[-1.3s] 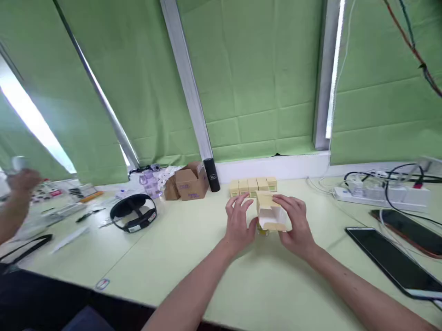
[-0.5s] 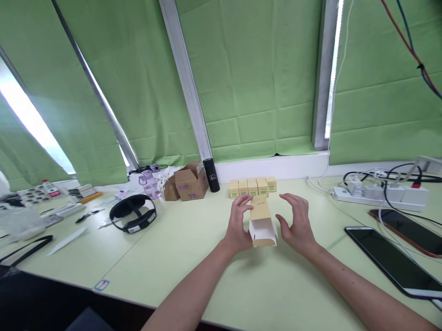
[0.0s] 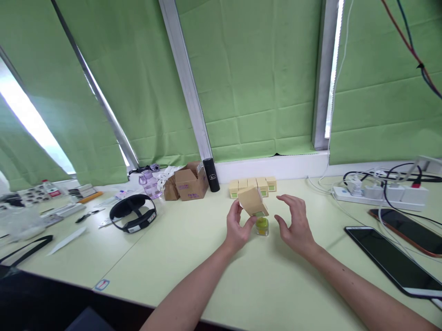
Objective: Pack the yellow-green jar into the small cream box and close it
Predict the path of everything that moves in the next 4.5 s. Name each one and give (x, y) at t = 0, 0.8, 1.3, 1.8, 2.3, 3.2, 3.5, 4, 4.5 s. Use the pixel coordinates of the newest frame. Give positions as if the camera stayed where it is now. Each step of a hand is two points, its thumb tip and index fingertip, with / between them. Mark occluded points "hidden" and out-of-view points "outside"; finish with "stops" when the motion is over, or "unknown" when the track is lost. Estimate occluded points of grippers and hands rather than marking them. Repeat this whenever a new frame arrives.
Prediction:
small cream cardboard box: (252, 202) (258, 208) (259, 206) (262, 205) stops
left hand: (256, 216)/(249, 202) (252, 209)/(241, 197) (252, 208)/(244, 198) (259, 216)/(253, 200) (260, 216)/(256, 203) (260, 215)/(257, 204) (260, 217)/(259, 203) (272, 236)/(260, 199) (264, 222)/(257, 201)
right hand: (279, 215)/(277, 198) (274, 219)/(270, 202) (274, 219)/(265, 206) (275, 214)/(268, 202) (273, 217)/(268, 203) (271, 216)/(267, 203) (272, 214)/(269, 202) (274, 210)/(271, 200) (271, 214)/(267, 203)

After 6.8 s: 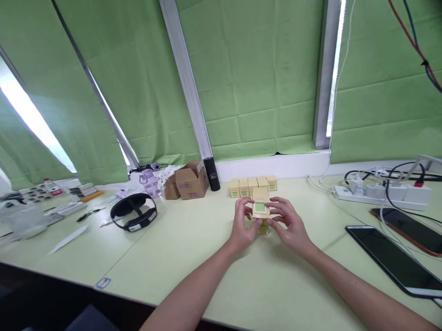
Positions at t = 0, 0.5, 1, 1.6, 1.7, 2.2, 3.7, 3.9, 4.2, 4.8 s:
small cream cardboard box: (261, 205) (261, 205) (261, 205) (261, 205) (260, 205) (259, 197) (257, 217) (262, 222) stops
yellow-green jar: (264, 227) (264, 227) (264, 227) (264, 227) (264, 227) (264, 227) (274, 216) stops
left hand: (263, 219)/(255, 203) (263, 216)/(255, 203) (262, 216)/(255, 204) (261, 215)/(255, 204) (260, 214)/(254, 204) (261, 217)/(255, 200) (257, 224)/(253, 214) (261, 229)/(256, 212) (254, 213)/(252, 209) (251, 213)/(253, 204)
right hand: (269, 218)/(266, 206) (269, 217)/(266, 207) (269, 218)/(266, 208) (269, 219)/(265, 209) (269, 219)/(265, 209) (267, 221)/(262, 207) (279, 219)/(274, 209) stops

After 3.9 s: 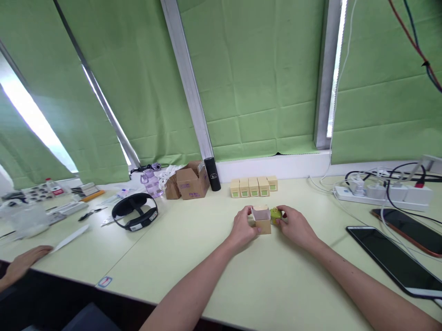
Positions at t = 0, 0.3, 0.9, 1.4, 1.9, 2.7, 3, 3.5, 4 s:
yellow-green jar: (275, 216) (275, 216) (276, 216) (279, 208) (272, 201) (269, 211) (267, 215) (267, 218) (265, 220)
left hand: (262, 229)/(256, 212) (255, 213)/(253, 209) (251, 213)/(253, 204) (250, 218)/(254, 205) (251, 220)/(258, 207) stops
right hand: (280, 220)/(275, 211) (280, 219)/(276, 212) (279, 218)/(276, 211) (282, 211)/(280, 203) (277, 207)/(275, 194) (275, 215)/(268, 203) (275, 219)/(267, 210) (273, 225)/(268, 216) (271, 215)/(266, 216)

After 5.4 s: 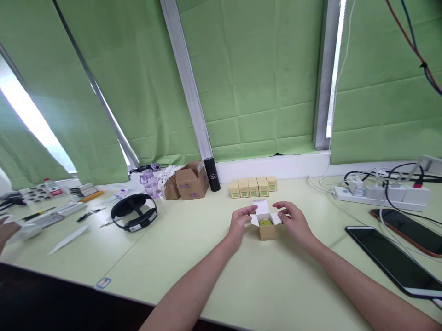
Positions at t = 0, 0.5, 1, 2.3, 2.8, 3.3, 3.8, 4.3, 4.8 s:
left hand: (252, 220)/(258, 208) (250, 220)/(257, 208) (258, 217)/(258, 209) (263, 217)/(256, 209) stops
right hand: (280, 213)/(273, 207) (280, 215)/(275, 206) (280, 215)/(275, 206) (276, 213)/(274, 206) (271, 214)/(271, 208) (269, 216)/(270, 209) stops

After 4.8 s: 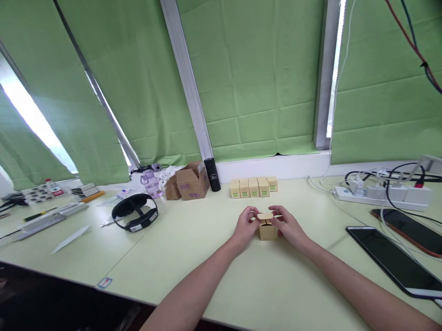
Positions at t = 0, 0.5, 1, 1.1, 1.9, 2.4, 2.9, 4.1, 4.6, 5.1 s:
small cream cardboard box: (268, 227) (267, 227) (267, 227) (267, 228) (267, 227) (267, 227) (267, 227) (267, 221) stops
left hand: (264, 219)/(259, 215) (264, 220)/(259, 216) (259, 216)/(258, 213) (259, 214)/(259, 212) (264, 218)/(262, 213) (265, 221)/(263, 213) (265, 223)/(263, 214) (255, 218)/(254, 212) (255, 221)/(254, 213) (251, 216)/(251, 212)
right hand: (269, 217)/(269, 211) (273, 215)/(271, 211) (272, 219)/(270, 216) (272, 219)/(271, 218) (273, 215)/(272, 213) (272, 217)/(272, 211) (272, 219)/(271, 211) (275, 221)/(273, 203) (283, 226)/(276, 211) (273, 222)/(272, 209)

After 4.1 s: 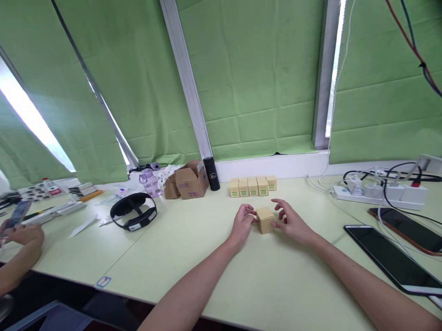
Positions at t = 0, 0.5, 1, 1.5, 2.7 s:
small cream cardboard box: (266, 220) (266, 218) (266, 216) (278, 193) (273, 188)
right hand: (274, 221)/(272, 203) (281, 225)/(274, 210) (272, 221)/(270, 208) (281, 195)/(283, 186) (285, 196)/(286, 193)

